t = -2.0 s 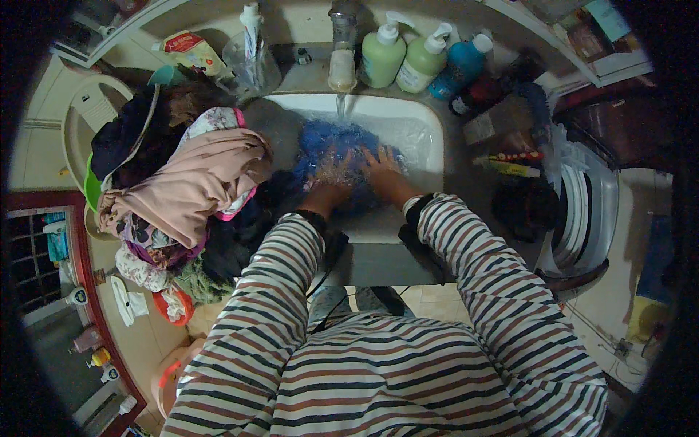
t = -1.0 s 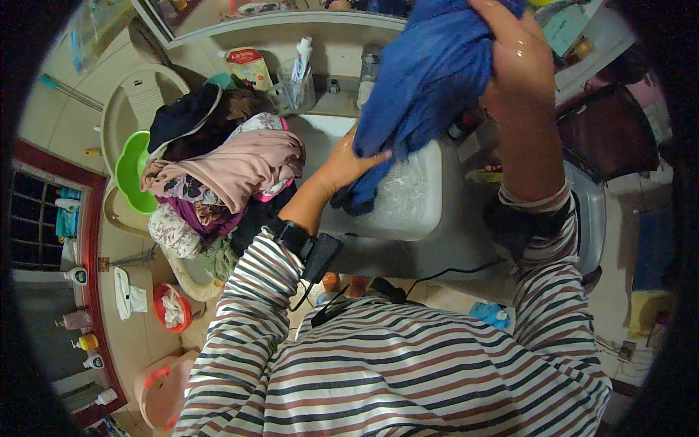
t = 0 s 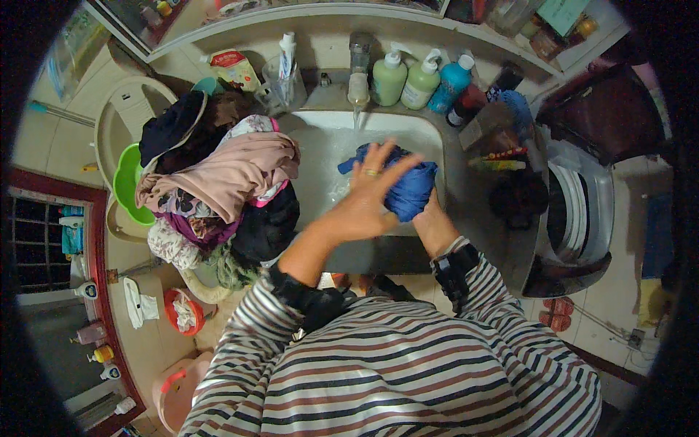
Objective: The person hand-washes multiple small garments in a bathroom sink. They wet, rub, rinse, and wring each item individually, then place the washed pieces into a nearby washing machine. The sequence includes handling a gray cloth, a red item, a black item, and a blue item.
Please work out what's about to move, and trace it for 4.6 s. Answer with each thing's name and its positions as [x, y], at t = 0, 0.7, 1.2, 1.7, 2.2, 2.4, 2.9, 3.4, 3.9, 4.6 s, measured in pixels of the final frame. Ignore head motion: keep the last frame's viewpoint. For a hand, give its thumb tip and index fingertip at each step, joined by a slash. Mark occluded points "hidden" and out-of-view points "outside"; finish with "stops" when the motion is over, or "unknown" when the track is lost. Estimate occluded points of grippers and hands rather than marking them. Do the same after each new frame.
blue garment: [402, 184] [379, 201] [377, 207] [396, 180] [372, 195] [366, 192] [352, 159] [366, 142] [373, 145] [354, 191]
left hand: [387, 212]/[400, 157] [347, 142]/[342, 139] [363, 151]/[351, 142] [323, 129]/[366, 120] [363, 134]/[359, 132] [361, 143]/[350, 133] [320, 119]/[326, 115] [323, 108]/[329, 91] [332, 141]/[330, 135] [364, 173]/[368, 176]
right hand: [419, 158]/[398, 155] [386, 174]/[360, 195] [350, 191]/[362, 176] [403, 150]/[372, 163] [353, 172]/[361, 177] [351, 180]/[371, 159] [353, 172]/[369, 131] [429, 145]/[387, 143] [420, 117]/[418, 105] [345, 189]/[345, 186]

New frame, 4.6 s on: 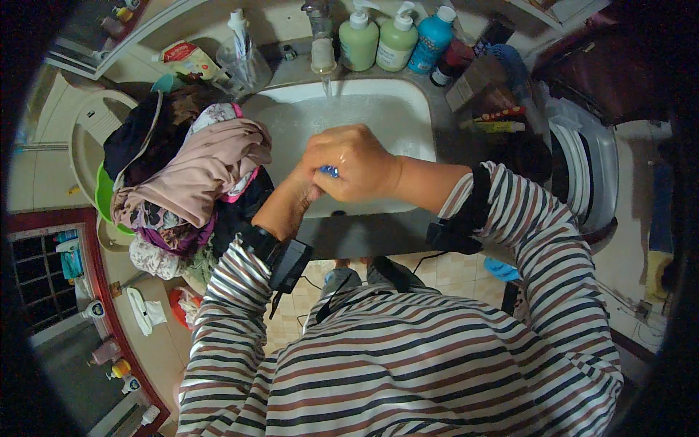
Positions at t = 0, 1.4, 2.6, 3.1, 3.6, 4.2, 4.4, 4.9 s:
blue garment: [330, 172] [528, 180] [584, 167] hidden hidden hidden hidden hidden
navy garment with white stripes: [133, 137] [133, 137] [133, 137] [133, 137] [133, 137] [128, 145] [122, 138] [93, 81]
left hand: [340, 149]/[346, 151] [533, 113]/[520, 95] [313, 204]/[322, 205] [281, 231]/[292, 229] [255, 247]/[270, 243] [244, 249]/[260, 241] [237, 256]/[252, 249] [226, 243]/[254, 228]
right hand: [315, 174]/[316, 170] [578, 191]/[555, 161] [632, 159]/[626, 154] [590, 160]/[592, 157] [317, 177]/[307, 160] [155, 140]/[128, 125] [118, 119]/[115, 105] unknown

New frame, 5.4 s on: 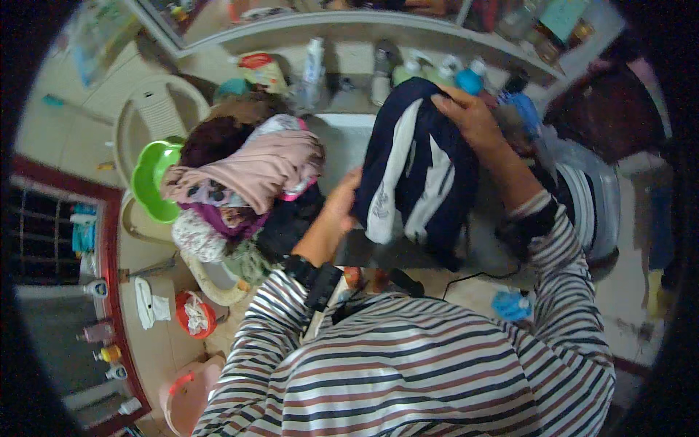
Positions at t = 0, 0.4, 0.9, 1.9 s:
navy garment with white stripes: [415, 169] [403, 183] [392, 156] [398, 169]
left hand: [365, 171]/[377, 171] [348, 176]/[344, 167] [349, 191]/[351, 165] [355, 193]/[355, 182]
right hand: [432, 101]/[420, 93] [423, 181]/[422, 156] [373, 207]/[381, 180] [420, 185]/[401, 182]

